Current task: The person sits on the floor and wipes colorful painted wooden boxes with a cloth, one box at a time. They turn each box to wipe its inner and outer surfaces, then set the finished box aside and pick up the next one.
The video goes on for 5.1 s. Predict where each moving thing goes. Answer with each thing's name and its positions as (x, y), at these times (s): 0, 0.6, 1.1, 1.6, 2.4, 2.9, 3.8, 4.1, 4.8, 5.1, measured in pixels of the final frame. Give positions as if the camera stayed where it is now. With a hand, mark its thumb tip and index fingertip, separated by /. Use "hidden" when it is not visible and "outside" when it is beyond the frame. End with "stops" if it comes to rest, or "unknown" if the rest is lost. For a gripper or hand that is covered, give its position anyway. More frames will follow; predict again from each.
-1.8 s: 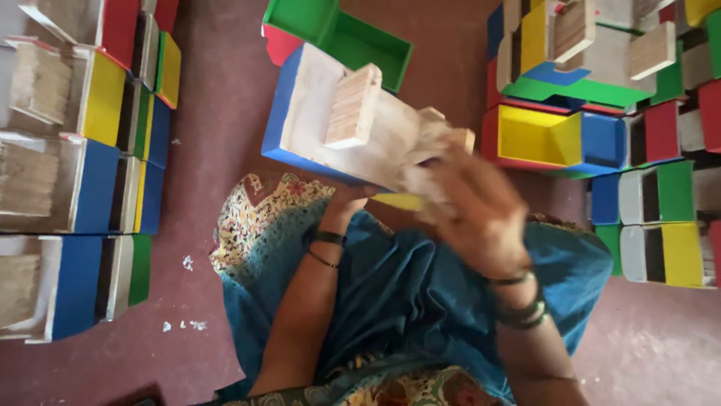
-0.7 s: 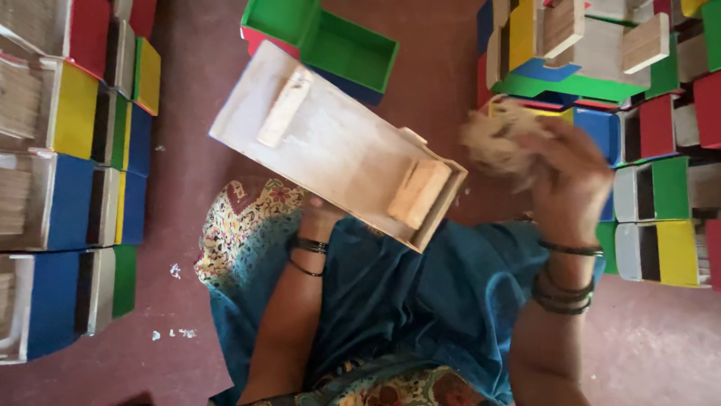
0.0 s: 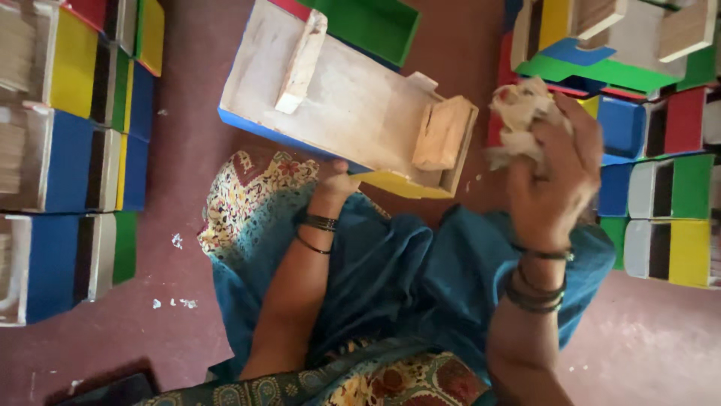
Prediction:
painted wooden truck-shaped box: (347, 109) (344, 114) (356, 106) (335, 106) (368, 111) (375, 109) (371, 109) (375, 108) (366, 106) (367, 105)
beige wiping cloth: (524, 122) (421, 178) (365, 148) (425, 191) (574, 81) (573, 101) (481, 127) (561, 98) (494, 123) (542, 102)
left hand: (372, 158)/(370, 122) (355, 159)/(353, 127) (367, 165)/(371, 135) (307, 147)/(339, 116) (385, 150)/(376, 131) (381, 156)/(366, 119) (381, 158)/(371, 120) (385, 159)/(376, 121) (381, 152)/(370, 121) (365, 149)/(363, 117)
right hand: (521, 158)/(529, 125) (440, 204)/(441, 171) (392, 194)/(380, 154) (429, 214)/(417, 199) (535, 124)/(534, 100) (549, 140)/(544, 110) (479, 172)/(461, 145) (524, 147)/(525, 113) (492, 167)/(477, 137) (526, 137)/(524, 105)

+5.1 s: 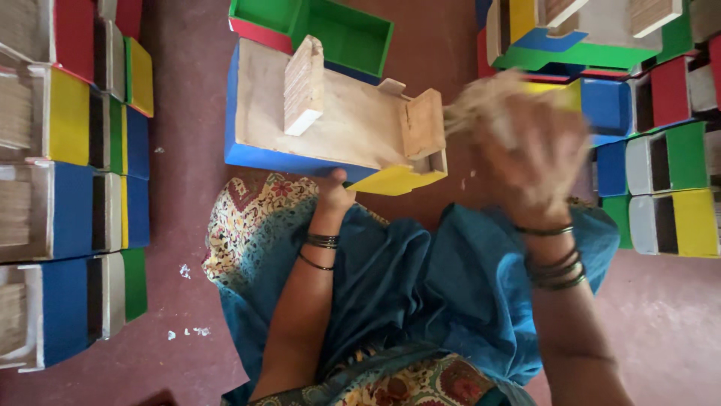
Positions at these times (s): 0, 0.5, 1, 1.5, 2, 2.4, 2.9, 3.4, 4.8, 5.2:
painted wooden truck-shaped box: (338, 124) (320, 129) (322, 127) (332, 133) (347, 134) (364, 140) (370, 139) (367, 143) (440, 119) (393, 106)
beige wiping cloth: (490, 107) (429, 172) (454, 160) (517, 117) (467, 150) (509, 153) (521, 164) (495, 167) (501, 165) (447, 158)
left hand: (339, 168)/(337, 136) (283, 166)/(308, 129) (279, 167)/(308, 124) (279, 170)/(326, 122) (304, 168)/(347, 129) (317, 170)/(362, 134) (329, 174)/(370, 139) (314, 169)/(362, 136) (379, 153)/(406, 136) (365, 153)/(407, 152)
right hand: (483, 141)/(472, 113) (428, 207)/(435, 166) (455, 205)/(465, 167) (506, 172)/(503, 135) (466, 185)/(474, 166) (500, 187)/(521, 174) (488, 227)/(475, 209) (516, 189)/(523, 152) (460, 177)/(495, 117) (397, 194)/(417, 135)

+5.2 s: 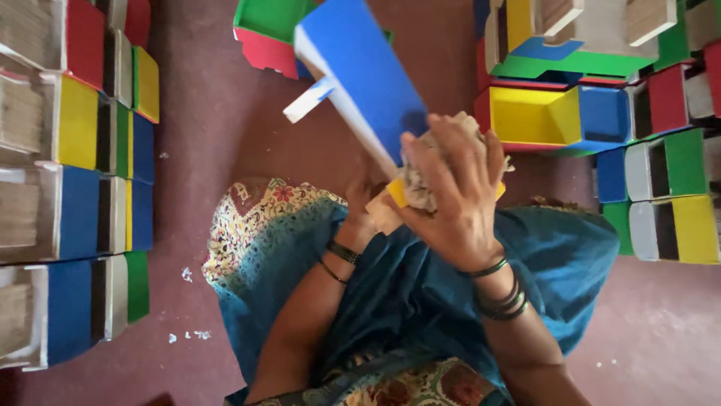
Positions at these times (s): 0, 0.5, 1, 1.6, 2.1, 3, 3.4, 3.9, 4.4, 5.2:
painted wooden truck-shaped box: (389, 113) (360, 121) (357, 129) (361, 127) (355, 122) (418, 179) (480, 192) (492, 230) (484, 219) (591, 257)
beige wiping cloth: (439, 164) (419, 165) (543, 157) (412, 140) (468, 152) (606, 220) (685, 259) (608, 396) (674, 369) (612, 359)
left hand: (362, 159)/(404, 158) (346, 165)/(374, 149) (342, 157)/(378, 147) (343, 146)/(378, 137) (349, 164)/(380, 150) (385, 207)/(408, 180) (402, 236)/(439, 169) (415, 260)/(474, 215) (464, 243)/(492, 217) (535, 287)/(542, 288)
right hand: (391, 199)/(409, 141) (381, 233)/(373, 207) (538, 167)/(550, 145) (426, 156)/(410, 137) (487, 176)/(498, 144) (509, 209)/(514, 178) (638, 280)/(681, 251) (595, 401)/outside (652, 374)/outside (532, 389)/(518, 391)

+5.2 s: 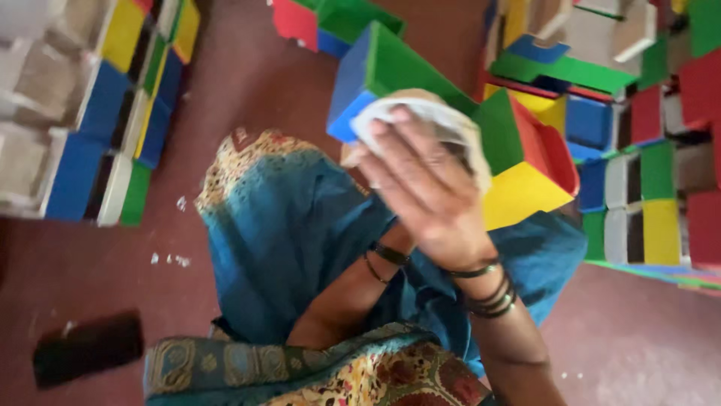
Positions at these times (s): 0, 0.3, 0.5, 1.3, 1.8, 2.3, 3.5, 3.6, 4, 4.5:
painted wooden truck-shaped box: (473, 130) (448, 132) (416, 131) (406, 123) (397, 129) (388, 110) (404, 113) (390, 96) (372, 99) (357, 100)
beige wiping cloth: (434, 133) (385, 134) (569, 109) (521, 147) (524, 155) (624, 198) (480, 103) (415, 90) (361, 48) (354, 5)
left hand: (435, 169)/(429, 147) (431, 189)/(443, 160) (403, 180)/(422, 150) (367, 172)/(392, 146) (364, 153)/(394, 136) (356, 124)/(378, 117) (385, 161)/(402, 135) (376, 160)/(394, 132) (342, 151)/(372, 127) (334, 158)/(359, 143)
right hand: (380, 169)/(359, 148) (362, 185)/(346, 159) (542, 172)/(554, 126) (510, 178)/(514, 154) (524, 168)/(535, 145) (659, 216)/(666, 185) (480, 127)/(497, 99) (422, 129)/(419, 100) (354, 71)/(352, 42) (327, 52)/(316, 26)

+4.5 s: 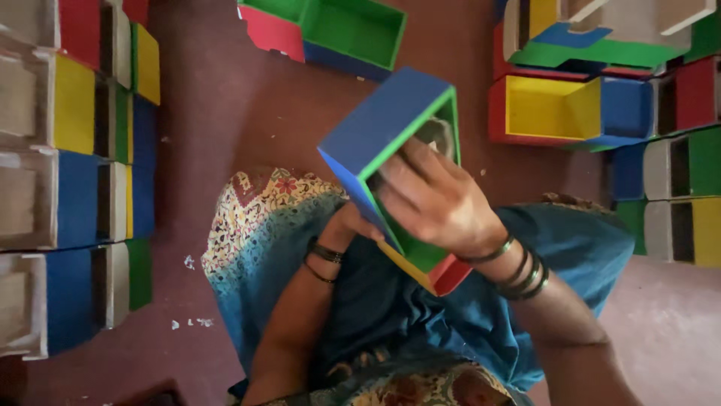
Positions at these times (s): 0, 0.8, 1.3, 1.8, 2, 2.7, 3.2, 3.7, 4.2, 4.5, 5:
painted wooden truck-shaped box: (394, 164) (411, 166) (419, 175) (434, 200) (445, 187) (441, 187) (452, 187) (430, 202) (402, 188) (375, 190) (370, 179)
beige wiping cloth: (430, 141) (411, 213) (474, 129) (438, 157) (550, 77) (553, 81) (508, 82) (456, 138) (506, 103) (423, 137) (466, 193)
left hand: (381, 237)/(403, 210) (391, 236)/(402, 211) (397, 235)/(410, 195) (412, 245)/(425, 200) (418, 245)/(431, 191) (417, 245)/(427, 205) (422, 245)/(435, 184) (415, 243)/(427, 201) (368, 215)/(399, 168) (360, 201)/(389, 160) (353, 182)/(389, 140)
right hand: (399, 196)/(386, 176) (412, 229)/(407, 197) (488, 162)/(472, 143) (467, 168)/(447, 135) (555, 91)/(548, 57) (538, 103)/(536, 85) (545, 118)/(530, 103) (465, 183)/(453, 174) (564, 92)/(538, 55) (444, 155)/(437, 136) (487, 214)/(483, 196)

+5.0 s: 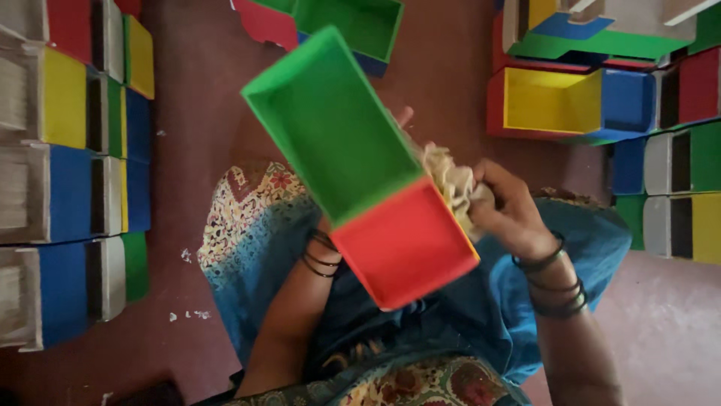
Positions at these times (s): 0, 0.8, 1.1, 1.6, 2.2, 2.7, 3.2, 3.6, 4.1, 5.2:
painted wooden truck-shaped box: (360, 175) (330, 180) (337, 190) (359, 205) (368, 232) (361, 213) (336, 168) (333, 159) (338, 160) (340, 140)
beige wiping cloth: (454, 189) (400, 218) (477, 175) (413, 161) (453, 54) (436, 180) (439, 210) (419, 182) (428, 166) (384, 231)
left hand: (343, 177)/(380, 136) (341, 177)/(377, 139) (348, 169)/(385, 135) (346, 179)/(382, 151) (346, 183)/(386, 157) (341, 172)/(382, 146) (326, 168)/(371, 140) (315, 158)/(364, 129) (305, 151)/(354, 120) (271, 159)/(310, 123)
right hand: (474, 210)/(470, 192) (425, 227)/(415, 204) (474, 184)/(496, 151) (430, 171)/(416, 135) (469, 78)/(489, 35) (442, 209)/(442, 189) (465, 242)/(459, 224) (466, 225)/(448, 190) (445, 179)/(442, 170) (390, 254)/(379, 252)

